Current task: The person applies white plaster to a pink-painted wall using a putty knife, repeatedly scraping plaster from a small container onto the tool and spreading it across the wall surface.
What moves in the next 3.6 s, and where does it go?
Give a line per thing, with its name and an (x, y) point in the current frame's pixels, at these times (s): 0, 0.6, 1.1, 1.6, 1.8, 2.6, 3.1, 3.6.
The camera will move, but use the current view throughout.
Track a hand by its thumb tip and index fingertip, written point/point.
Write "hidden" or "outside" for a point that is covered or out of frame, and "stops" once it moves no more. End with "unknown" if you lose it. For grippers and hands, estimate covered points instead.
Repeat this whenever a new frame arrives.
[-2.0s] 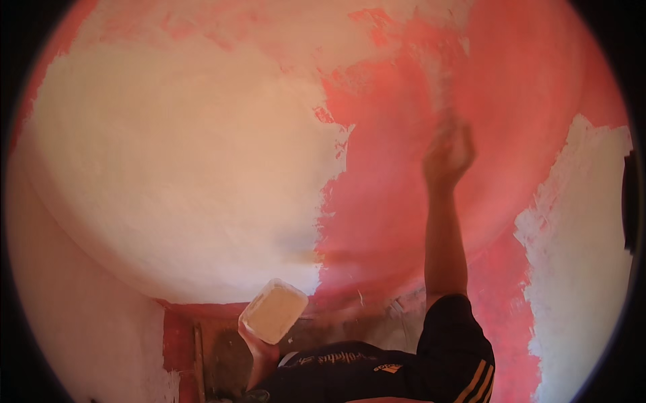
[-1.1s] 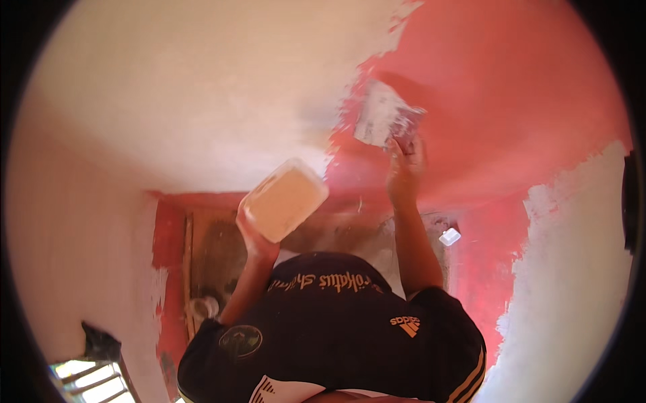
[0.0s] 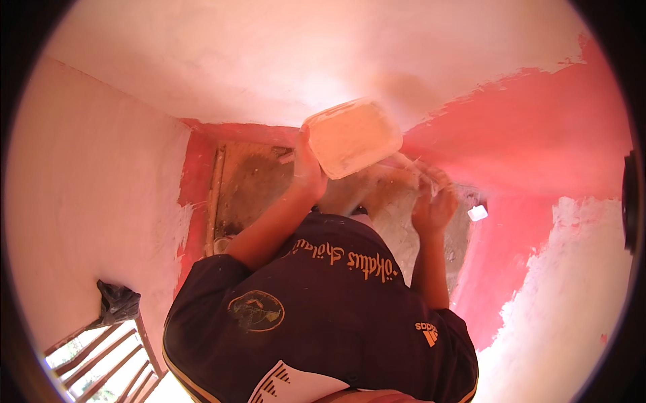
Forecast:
small rectangular plaster container: (352, 137) (327, 142) (326, 139) (318, 150) (321, 149) (340, 143) (385, 134) (444, 141)
wide putty knife with red grip: (406, 167) (367, 134) (345, 141) (338, 146) (338, 147) (354, 144) (425, 134) (511, 127)
left hand: (302, 125)/(328, 115) (294, 150)/(306, 133) (292, 153)/(304, 134) (290, 159)/(297, 137) (292, 159)/(298, 138) (311, 154)/(314, 134) (356, 137)/(367, 124) (412, 129)/(434, 123)
right hand: (416, 182)/(414, 175) (375, 139)/(397, 110) (350, 148)/(373, 121) (343, 151)/(361, 122) (342, 146)/(359, 120) (363, 143)/(384, 129) (443, 146)/(449, 132) (527, 140)/(525, 126)

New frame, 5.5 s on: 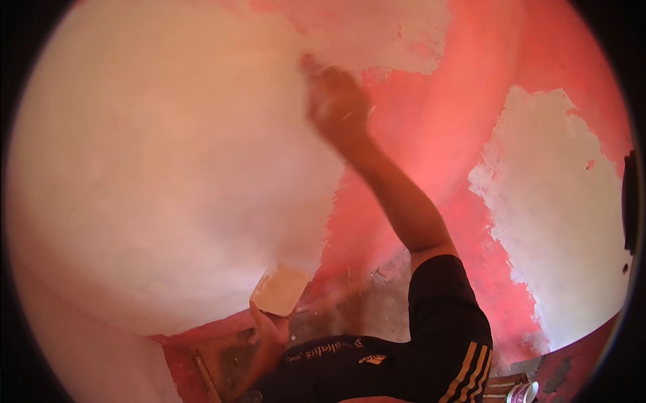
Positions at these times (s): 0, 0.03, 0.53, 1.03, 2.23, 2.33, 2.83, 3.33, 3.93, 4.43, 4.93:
small rectangular plaster container: (281, 288) (281, 289) (273, 288) (272, 287) (263, 290) (262, 293) (268, 294) (265, 285) (272, 288) (284, 283) (301, 277)
wide putty knife with red grip: (309, 66) (291, 80) (332, 56) (354, 45) (379, 82) (432, 59) (351, 52) (292, 27) (361, 34) (354, 5) outside
left hand: (253, 298)/(270, 285) (252, 297)/(269, 284) (244, 298)/(261, 284) (241, 294)/(259, 281) (230, 304)/(249, 289) (231, 310)/(246, 293) (237, 308)/(254, 294) (236, 304)/(251, 286) (242, 305)/(259, 289) (256, 303)/(269, 284) (276, 296)/(287, 278)
right hand: (386, 53)/(396, 54) (371, 58)/(382, 56) (332, 66)/(330, 56) (353, 56)/(356, 50) (390, 92)/(385, 77) (441, 65)/(438, 63) (354, 72)/(352, 51) (308, 61)/(299, 37) (373, 57)/(373, 27) (366, 35)/(358, 6) (382, 25)/outside

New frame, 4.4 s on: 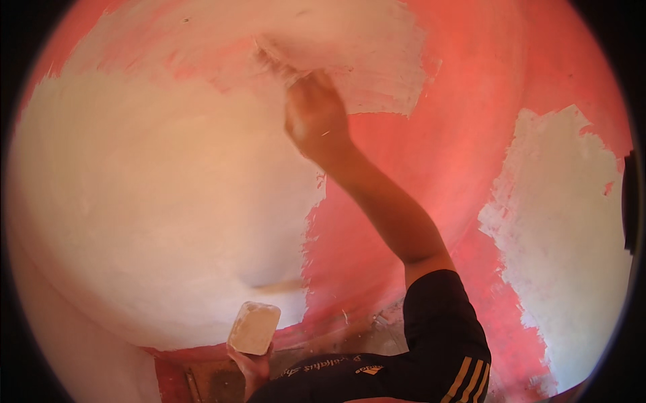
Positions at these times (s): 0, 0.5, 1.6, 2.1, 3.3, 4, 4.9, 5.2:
small rectangular plaster container: (254, 327) (270, 324) (268, 338) (237, 355) (233, 350) (256, 337) (326, 298) (322, 301)
wide putty knife with red grip: (277, 59) (286, 47) (236, 162) (341, 167) (308, 179) (308, 252) (359, 308) (362, 297)
left hand: (226, 341)/(242, 326) (243, 338)/(258, 323) (240, 351)/(252, 335) (208, 366)/(224, 351) (206, 358)/(220, 345) (228, 353)/(238, 335) (293, 306)/(307, 292) (290, 311)/(301, 298)
right hand: (300, 90)/(277, 62) (318, 73)/(305, 36) (255, 182)/(242, 167) (331, 166)/(325, 145) (312, 197)/(312, 175) (319, 267)/(314, 253) (378, 300)/(381, 301) (377, 294)/(380, 293)

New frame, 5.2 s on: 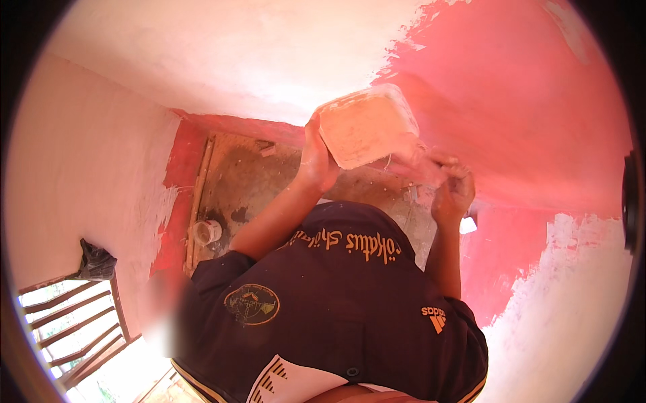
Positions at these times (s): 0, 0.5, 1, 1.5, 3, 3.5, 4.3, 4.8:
small rectangular plaster container: (366, 126) (332, 142) (273, 142) (259, 144) (266, 157) (276, 159) (295, 146) (284, 148)
wide putty knife with red grip: (416, 159) (345, 126) (266, 135) (247, 141) (260, 152) (273, 143) (322, 123) (335, 110)
left hand: (316, 112)/(344, 105) (278, 116)/(315, 112) (232, 114)/(264, 112) (223, 113)/(256, 115) (247, 121)/(268, 126) (251, 117)/(281, 125) (261, 112)/(293, 119) (263, 137)/(279, 123)
right hand: (434, 174)/(439, 176) (374, 131)/(368, 116) (295, 145)/(271, 134) (267, 154)/(254, 142) (268, 153)/(263, 142) (284, 137)/(280, 126) (340, 132)/(353, 114) (357, 125)/(369, 107)

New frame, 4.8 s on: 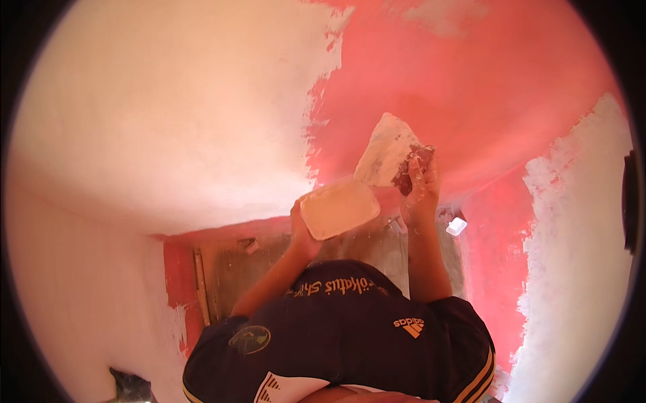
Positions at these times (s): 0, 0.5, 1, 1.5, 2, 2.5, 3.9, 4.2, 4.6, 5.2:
small rectangular plaster container: (339, 209) (308, 210) (272, 218) (262, 218) (255, 211) (239, 207) (223, 215) (229, 212) (234, 211) (235, 205)
wide putty knife with red grip: (394, 154) (514, 44) (460, 22) (450, 8) (457, 2) (458, 25) (365, 6) outside (500, 20) outside
left hand: (319, 204)/(323, 190) (277, 196)/(297, 189) (240, 208)/(258, 201) (225, 208)/(247, 202) (216, 202)/(242, 197) (228, 213)/(230, 196) (218, 229)/(217, 210) (230, 230)/(233, 213) (227, 225)/(238, 208) (237, 230)/(243, 212)
right hand: (416, 157)/(415, 144) (508, 47)/(515, 40) (449, 31)/(458, 17) (448, 18)/(461, 8) (457, 16)/(465, 1) (458, 40)/(470, 27) (388, 6)/outside (420, 14)/(429, 1) (490, 13)/(493, 11) (387, 1)/outside

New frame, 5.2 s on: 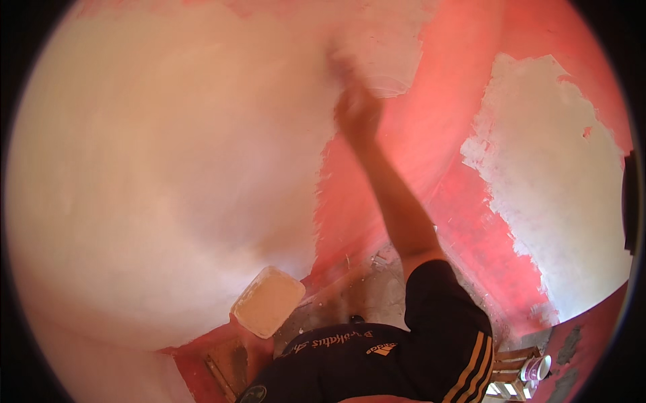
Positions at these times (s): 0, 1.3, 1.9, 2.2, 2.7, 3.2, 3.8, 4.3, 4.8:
small rectangular plaster container: (268, 301) (280, 291) (283, 287) (278, 295) (279, 294) (279, 297) (316, 277) (335, 269) (315, 267)
wide putty knife with red grip: (341, 65) (428, 108) (395, 104) (416, 119) (395, 136) (383, 152) (439, 108) (438, 101) (432, 107)
left hand: (282, 321)/(279, 303) (288, 306)/(286, 289) (273, 303)/(277, 287) (259, 311)/(269, 293) (268, 310)/(272, 292) (240, 309)/(258, 292) (279, 290)/(290, 270) (305, 287)/(311, 265) (289, 284)/(289, 267)
right hand: (354, 83)/(353, 62) (430, 117)/(433, 107) (391, 128)/(394, 112) (417, 130)/(417, 121) (395, 145)/(396, 135) (385, 164)/(386, 152) (435, 117)/(439, 109) (434, 109)/(432, 99) (427, 110)/(425, 100)

